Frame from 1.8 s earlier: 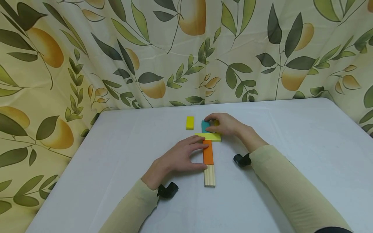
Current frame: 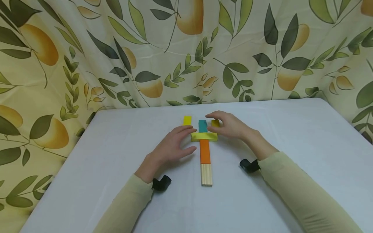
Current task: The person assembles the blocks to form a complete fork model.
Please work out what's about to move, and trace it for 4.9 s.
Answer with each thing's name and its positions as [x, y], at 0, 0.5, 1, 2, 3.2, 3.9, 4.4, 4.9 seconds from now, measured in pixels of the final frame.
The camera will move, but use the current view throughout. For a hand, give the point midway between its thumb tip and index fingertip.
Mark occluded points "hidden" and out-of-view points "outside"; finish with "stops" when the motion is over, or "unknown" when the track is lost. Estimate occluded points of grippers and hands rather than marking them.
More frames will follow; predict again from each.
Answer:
left hand: [203, 139] [198, 129] [193, 121] [194, 121] [195, 123] [195, 124] [196, 125] [199, 126]
right hand: [213, 123] [211, 127] [209, 133] [210, 139] stops

